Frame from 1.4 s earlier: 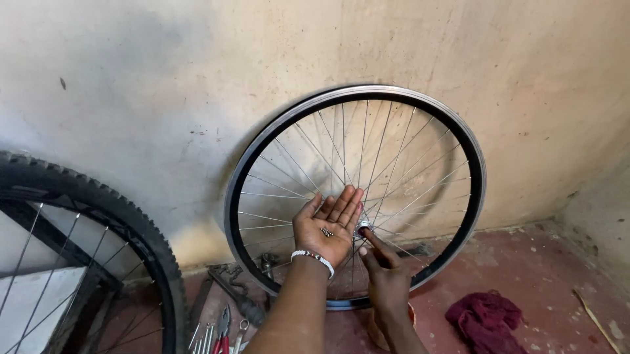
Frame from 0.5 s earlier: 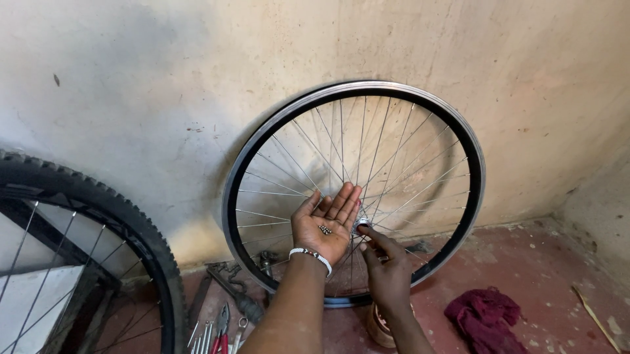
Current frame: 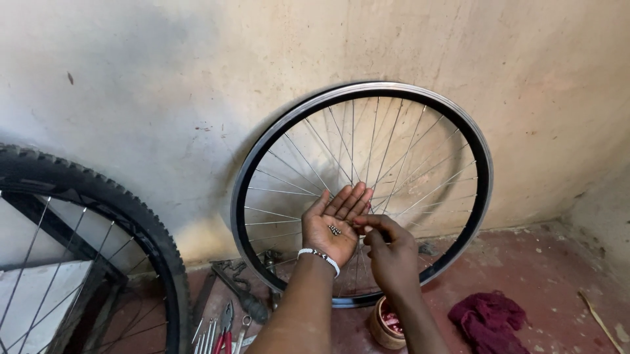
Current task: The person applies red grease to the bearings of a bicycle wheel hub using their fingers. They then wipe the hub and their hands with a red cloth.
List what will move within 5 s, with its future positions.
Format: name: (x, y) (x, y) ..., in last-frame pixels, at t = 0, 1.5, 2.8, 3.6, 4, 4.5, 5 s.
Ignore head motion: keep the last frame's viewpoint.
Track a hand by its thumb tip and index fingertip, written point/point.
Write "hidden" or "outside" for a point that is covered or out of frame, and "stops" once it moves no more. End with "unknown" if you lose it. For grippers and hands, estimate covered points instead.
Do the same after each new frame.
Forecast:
right hand: (371, 231)/(358, 222) (347, 238)/(352, 223) (370, 255)/(376, 228) (360, 257)/(372, 231) (364, 254)/(369, 231) (382, 241)/(379, 228) (362, 246)/(345, 229)

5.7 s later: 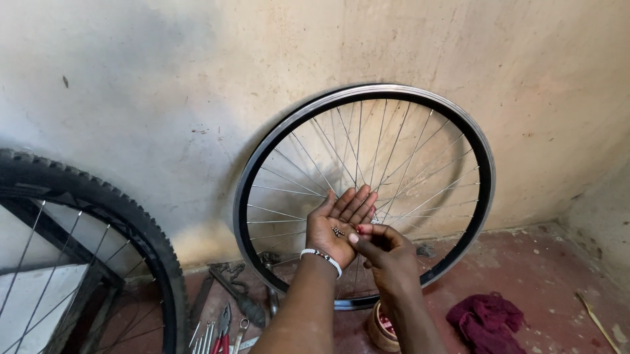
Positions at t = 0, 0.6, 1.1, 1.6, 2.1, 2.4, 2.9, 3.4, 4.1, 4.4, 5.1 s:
left hand: (328, 190)/(350, 193) (316, 187)/(331, 217) (301, 225)/(325, 240) (314, 192)/(339, 201) (349, 175)/(365, 187) (345, 172)/(364, 187) (345, 174)/(363, 188) (325, 180)/(357, 178) (321, 189)/(347, 180) (317, 190)/(353, 181) (317, 189)/(352, 181)
right hand: (354, 240)/(358, 232) (397, 245)/(395, 244) (394, 244)/(396, 240) (378, 254)/(391, 243) (363, 262)/(372, 235) (357, 265)/(367, 235) (353, 265)/(361, 238) (374, 254)/(379, 233) (377, 235)/(374, 218) (370, 241)/(358, 222) (368, 244)/(352, 226)

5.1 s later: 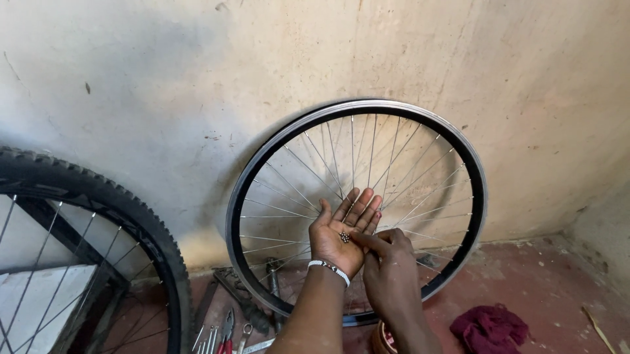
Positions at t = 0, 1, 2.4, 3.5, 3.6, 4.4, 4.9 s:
left hand: (320, 199)/(355, 191) (323, 200)/(359, 191) (335, 196)/(361, 189) (328, 193)/(362, 187) (322, 192)/(363, 187) (321, 194)/(365, 190) (327, 196)/(362, 195)
right hand: (370, 255)/(354, 237) (364, 247)/(359, 231) (359, 293)/(375, 251) (373, 265)/(377, 245) (376, 252)/(376, 234) (371, 252)/(363, 230) (410, 264)/(408, 248)

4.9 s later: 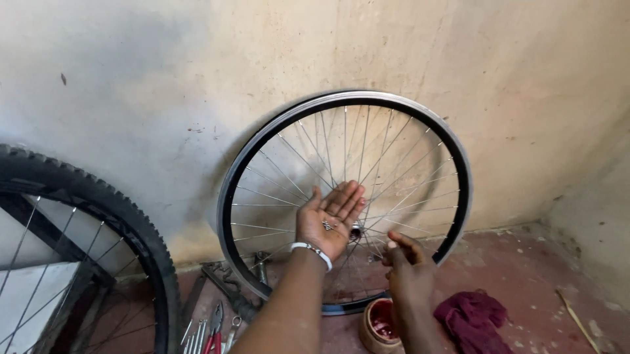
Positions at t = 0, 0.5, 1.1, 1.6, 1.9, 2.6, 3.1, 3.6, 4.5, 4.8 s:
small steel ball bearings: (328, 225) (321, 251) (369, 340) (360, 340) (362, 338) (363, 340) (359, 325) (361, 321) (357, 307) (356, 304)
left hand: (311, 187)/(345, 185) (311, 200)/(342, 203) (353, 293)/(384, 297) (339, 293)/(370, 290) (340, 292)/(371, 290) (344, 293)/(373, 291) (329, 283)/(366, 275) (330, 277)/(368, 264) (301, 263)/(355, 237) (313, 261)/(356, 240)
right hand: (392, 249)/(391, 235) outside/(406, 321) (410, 337)/(410, 317) (408, 345)/(403, 319) (412, 346)/(406, 338) (408, 337)/(406, 325) (406, 325)/(407, 303) (426, 312)/(435, 277) (389, 325)/(371, 301) (388, 311)/(385, 297)

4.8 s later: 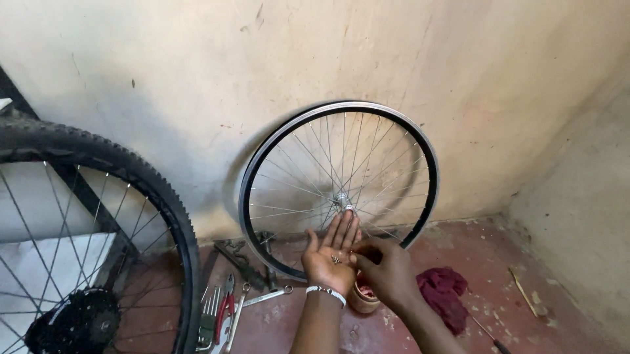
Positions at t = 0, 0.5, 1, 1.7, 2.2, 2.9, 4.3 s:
small steel ball bearings: (336, 260) hidden hidden hidden hidden hidden (323, 229)
left hand: (306, 228)/(338, 215) (316, 236)/(332, 229) (318, 241)/(324, 235) (316, 241)/(325, 235) (316, 241)/(325, 234) (319, 241)/(321, 232) (297, 204)/(325, 189)
right hand: (358, 262)/(356, 254) (364, 239)/(363, 223) (358, 232)/(353, 210) (362, 244)/(351, 211) (354, 241)/(348, 212) (364, 231)/(367, 216) (338, 233)/(338, 213)

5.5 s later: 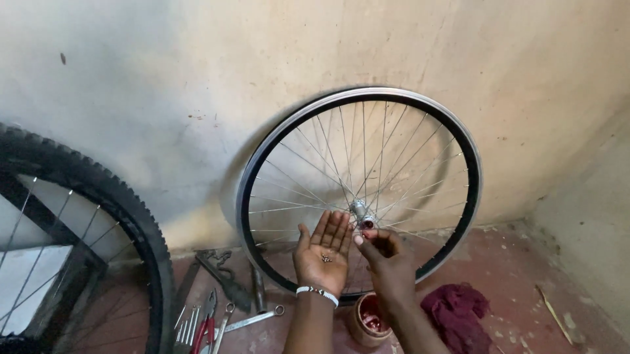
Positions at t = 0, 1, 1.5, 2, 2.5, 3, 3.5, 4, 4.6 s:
right hand: (360, 241)/(366, 237) (357, 259)/(367, 224) (354, 263)/(365, 227) (356, 255)/(348, 240) (348, 260)/(332, 249) (352, 252)/(355, 243) (368, 260)/(373, 227) (361, 272)/(371, 225) (361, 266)/(366, 242)

